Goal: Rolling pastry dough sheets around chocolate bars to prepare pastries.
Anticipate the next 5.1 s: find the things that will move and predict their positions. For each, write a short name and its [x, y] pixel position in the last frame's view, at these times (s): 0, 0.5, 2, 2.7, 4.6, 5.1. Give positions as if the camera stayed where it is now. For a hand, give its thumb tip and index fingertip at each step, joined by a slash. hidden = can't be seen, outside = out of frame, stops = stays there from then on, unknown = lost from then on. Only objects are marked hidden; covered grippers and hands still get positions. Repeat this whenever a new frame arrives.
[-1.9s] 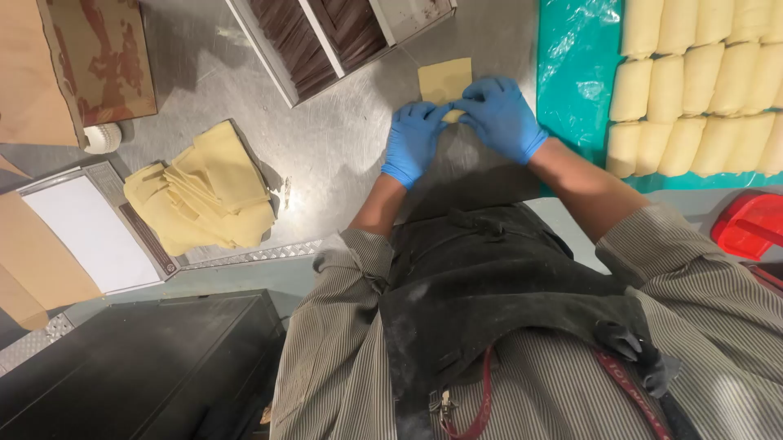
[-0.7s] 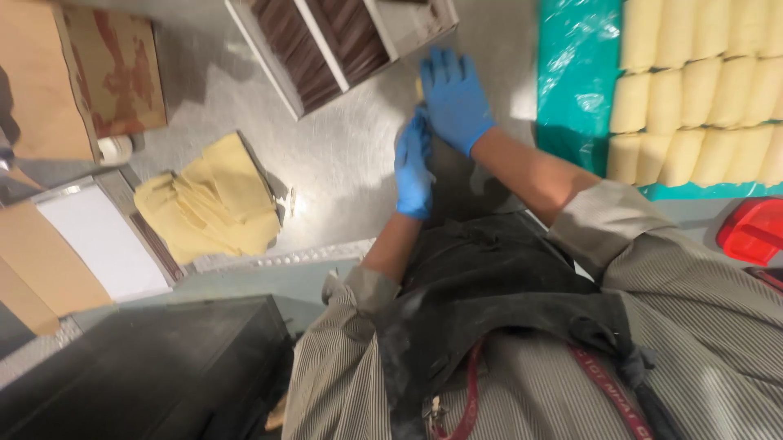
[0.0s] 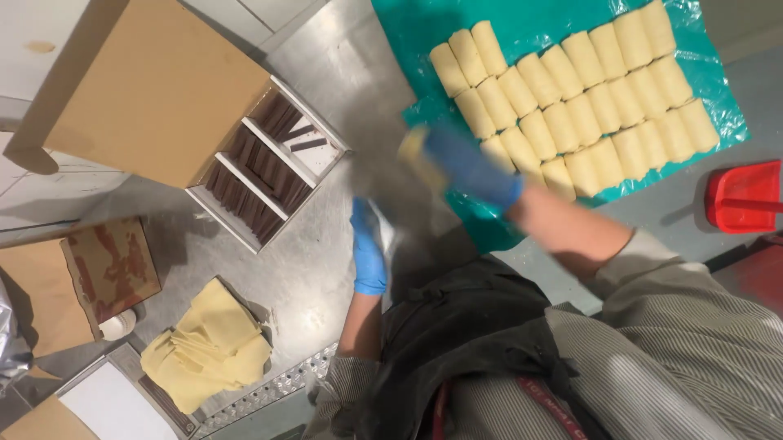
pastry dough sheet: [421, 156] [511, 21] [457, 110] stops
pastry dough sheet: hidden hidden [226, 296] [218, 294] [393, 204] [387, 200]
left hand: [351, 212]/[358, 197] [391, 237]/[360, 216] [221, 303]/[216, 307] [240, 296]/[229, 294] [404, 241]/[391, 227] [398, 234]/[391, 228]
right hand: [419, 153]/[406, 162] [518, 22]/[520, 13] [446, 198]/[436, 190] [448, 204]/[436, 198] unknown

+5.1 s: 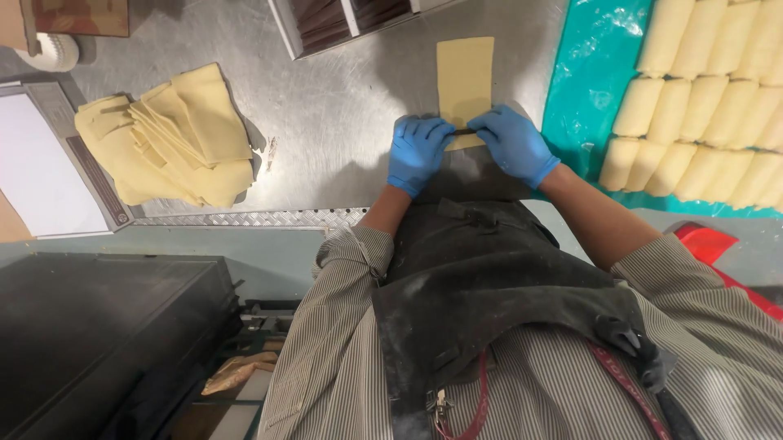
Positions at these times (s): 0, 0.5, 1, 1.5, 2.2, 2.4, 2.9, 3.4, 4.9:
left hand: [456, 135]/[452, 124] [456, 144]/[451, 133] [451, 136]/[449, 119] [467, 160]/[463, 124] [454, 166]/[440, 129] [453, 166]/[438, 130] [444, 150]/[441, 129] [457, 144]/[458, 120] [454, 126]/[461, 105]
right hand: [475, 131]/[472, 126] [472, 146]/[475, 130] [467, 113]/[479, 117] [468, 166]/[474, 128] outside outside [481, 126]/[475, 114] [469, 120]/[468, 120] [478, 108]/[476, 98]

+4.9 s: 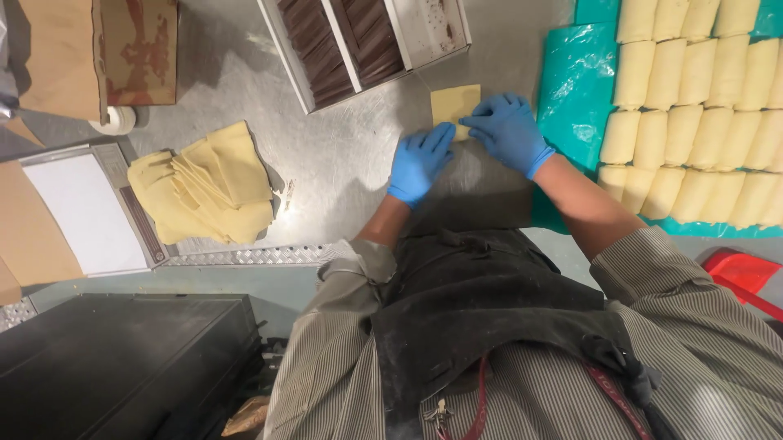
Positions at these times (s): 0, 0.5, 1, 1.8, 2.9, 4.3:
pastry dough sheet: [455, 111] [450, 116] [449, 93] [485, 153] outside outside
bunch of chocolate sticks: hidden hidden hidden outside outside [490, 31]
left hand: [448, 148]/[453, 129] [447, 140]/[446, 123] [419, 151]/[412, 137] [414, 112]/[467, 91] [455, 147]/[426, 108] [361, 147]/[360, 130]
right hand: [469, 131]/[466, 123] [453, 139]/[452, 126] [431, 124]/[435, 95] [465, 158]/[463, 136] outside [511, 53]/outside

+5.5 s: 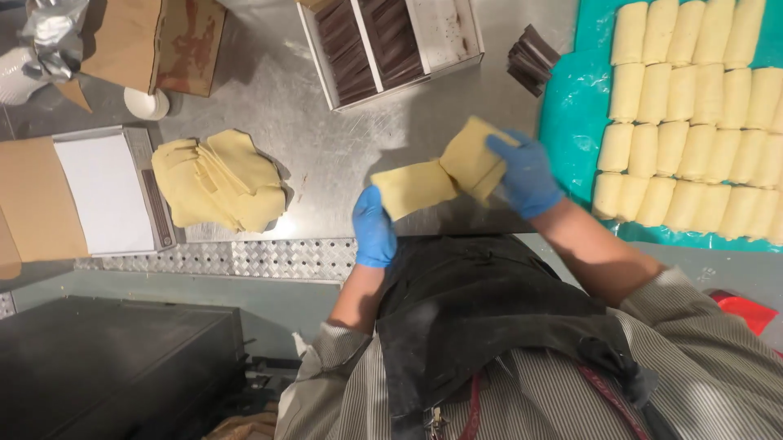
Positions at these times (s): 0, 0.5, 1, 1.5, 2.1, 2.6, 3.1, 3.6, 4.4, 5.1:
pastry dough sheet: [414, 188] [389, 209] [457, 162] [458, 137] [462, 154] stops
pastry dough sheet: [480, 165] [344, 137] [335, 118] stops
pastry dough sheet: [473, 152] [340, 125] [329, 113] stops
chocolate stick: hidden hidden hidden hidden hidden [515, 72] [461, 185] [460, 186] hidden hidden
left hand: [377, 188]/[380, 184] [367, 229]/[367, 226] [445, 169]/[440, 181] [453, 185]/[451, 191] [458, 161]/[443, 130] [452, 189]/[430, 156] [456, 190]/[454, 177] [457, 203]/[452, 193] [470, 215]/[466, 181] [477, 224]/[475, 185]
right hand: [484, 139]/[487, 132] [369, 126]/[366, 106] [479, 151]/[473, 161] [490, 173]/[500, 170] [514, 101]/[514, 91] [529, 79]/[521, 68] [478, 181]/[472, 176] [478, 195]/[474, 182] [474, 215]/[473, 189] [545, 85]/[542, 75]

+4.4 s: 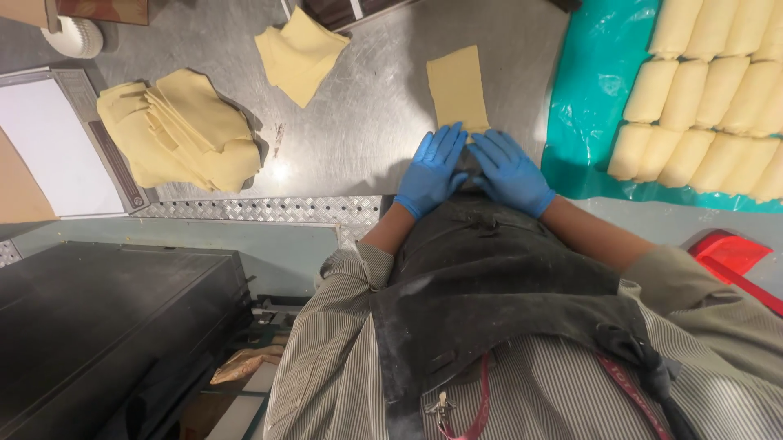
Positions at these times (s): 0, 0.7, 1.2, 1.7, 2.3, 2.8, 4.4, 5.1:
left hand: [465, 170]/[463, 131] [473, 181]/[472, 137] [426, 151]/[421, 120] [457, 147]/[452, 121] [457, 137]/[456, 119] [460, 134]/[462, 114] [393, 125]/[408, 110] [447, 130]/[473, 126]
right hand: [469, 172]/[469, 143] [567, 7]/outside [484, 125]/[473, 118] [465, 134]/[463, 126] [473, 125]/[475, 121] [467, 133]/[470, 118] [420, 94]/[429, 66] unknown

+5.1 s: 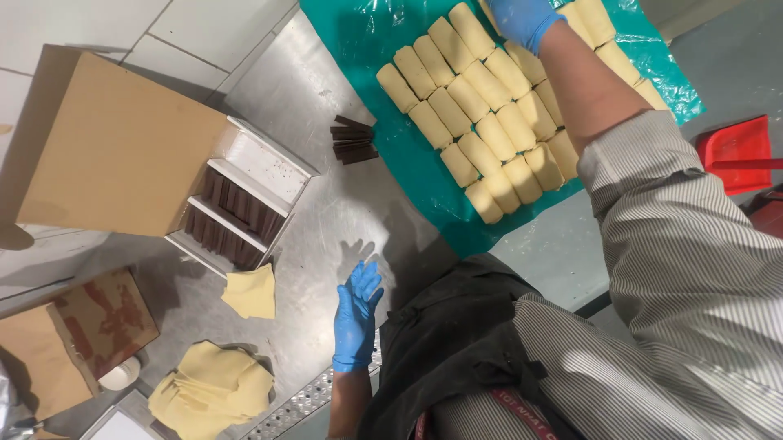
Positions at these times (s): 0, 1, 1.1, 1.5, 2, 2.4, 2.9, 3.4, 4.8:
pastry dough sheet: [251, 295] [261, 292] [262, 296] [329, 291] [403, 290] [380, 276] [345, 242] [348, 266] [350, 253]
pastry dough sheet: [246, 290] [247, 302] [247, 307] [293, 310] [327, 356] [232, 344] [208, 386] stops
chocolate stick: hidden hidden hidden hidden hidden hidden hidden [354, 186] [376, 268]
left hand: [340, 284]/[362, 262] [258, 304]/[237, 308] [265, 305]/[253, 316] [286, 310]/[283, 311] [317, 325]/[315, 314] [260, 325]/[231, 341] [401, 281]/[368, 263] [325, 277]/[313, 265] [373, 280]/[370, 279]

